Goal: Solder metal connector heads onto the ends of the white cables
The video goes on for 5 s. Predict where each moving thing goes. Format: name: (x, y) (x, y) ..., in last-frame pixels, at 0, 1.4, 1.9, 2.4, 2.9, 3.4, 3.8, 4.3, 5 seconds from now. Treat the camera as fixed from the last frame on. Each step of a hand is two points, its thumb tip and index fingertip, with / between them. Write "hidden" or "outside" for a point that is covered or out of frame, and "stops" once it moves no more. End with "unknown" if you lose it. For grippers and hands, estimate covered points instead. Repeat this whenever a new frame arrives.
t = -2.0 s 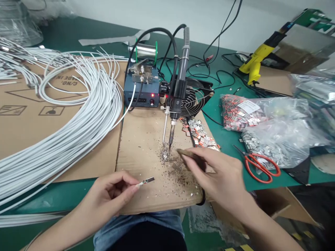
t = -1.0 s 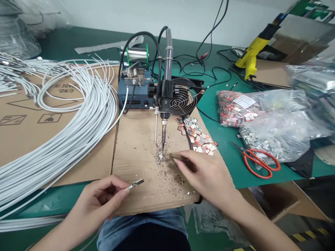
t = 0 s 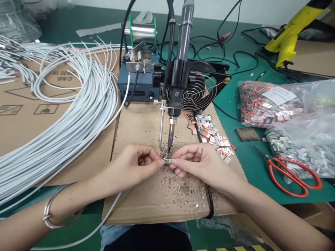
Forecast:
white cable with connector: (163, 162) (148, 162) (148, 162) (148, 162) (147, 163) (148, 163) (148, 165) (145, 185) (146, 195)
left hand: (166, 163)/(161, 173) (164, 161)/(162, 171) (164, 161)/(164, 170) (164, 161)/(163, 169) (164, 161)/(164, 170) (162, 161)/(163, 169) (163, 163)/(163, 171) (160, 181)/(168, 187) (162, 190)/(168, 198)
right hand: (166, 173)/(171, 164) (169, 165)/(171, 159) (169, 164)/(171, 160) (169, 167)/(171, 159) (170, 165)/(171, 160) (168, 165)/(170, 161) (169, 171)/(170, 162) (175, 184)/(173, 182) (181, 195)/(175, 197)

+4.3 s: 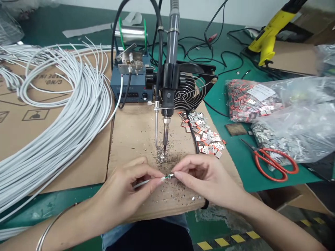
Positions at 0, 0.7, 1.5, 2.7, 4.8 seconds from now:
white cable with connector: (143, 183) (145, 192) (144, 168) (144, 167) hidden
left hand: (158, 178)/(166, 183) (160, 186)/(167, 194) (157, 163)/(161, 167) (156, 160)/(160, 165) outside
right hand: (172, 180)/(170, 178) (178, 189)/(173, 191) (163, 163)/(167, 161) (165, 158)/(166, 159) unknown

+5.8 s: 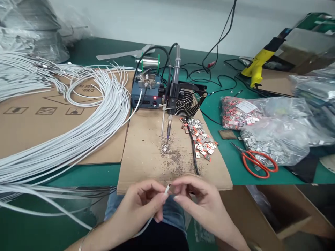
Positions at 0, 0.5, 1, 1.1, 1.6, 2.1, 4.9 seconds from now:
red-handled scissors: (254, 160) (254, 160) (254, 160) (254, 160) (254, 160) (254, 160) (201, 207)
white cable: (166, 192) (168, 196) (162, 198) (162, 198) (167, 193) (163, 194) (164, 186)
left hand: (169, 195)/(165, 205) (164, 199)/(167, 206) (158, 199)/(162, 213) (159, 198)/(164, 213) (164, 197)/(166, 200) (161, 198)/(163, 201) (161, 187)/(167, 181)
right hand: (171, 196)/(167, 193) (185, 180)/(190, 189) (162, 201)/(165, 203) (162, 199)/(168, 203) (174, 189)/(178, 194) (160, 198)/(167, 202) (199, 224)/(191, 200)

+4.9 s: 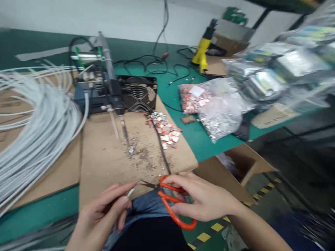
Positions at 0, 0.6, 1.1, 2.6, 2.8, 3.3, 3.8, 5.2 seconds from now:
red-handled scissors: (170, 197) (171, 201) hidden (204, 137) stops
white cable: (130, 193) (131, 200) (125, 197) (91, 200) (90, 195) (92, 182) stops
metal connector head: hidden hidden hidden (151, 154) (137, 157) (131, 147) stops
left hand: (126, 196)/(134, 186) (126, 205)/(142, 192) (123, 198)/(133, 191) (117, 163)/(121, 164) (124, 155)/(126, 160) (123, 150)/(124, 160) (122, 150)/(127, 157) (124, 148)/(128, 155)

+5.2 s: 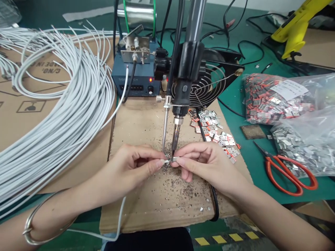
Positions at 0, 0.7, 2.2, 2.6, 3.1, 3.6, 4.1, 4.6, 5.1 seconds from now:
white cable: (122, 206) (124, 202) (124, 211) (124, 211) (124, 212) (124, 211) (124, 215) stops
right hand: (172, 168)/(173, 161) (171, 170)/(173, 161) (173, 179)/(174, 163) (171, 173)/(170, 163) (173, 175)/(172, 163) (171, 177)/(172, 163) (173, 178)/(174, 165) (170, 174)/(174, 164) (173, 171)/(175, 166)

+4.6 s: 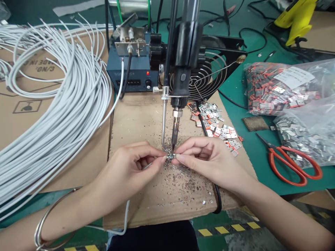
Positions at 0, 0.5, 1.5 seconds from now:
right hand: (170, 169)/(175, 158) (174, 166)/(176, 160) (174, 162)/(175, 157)

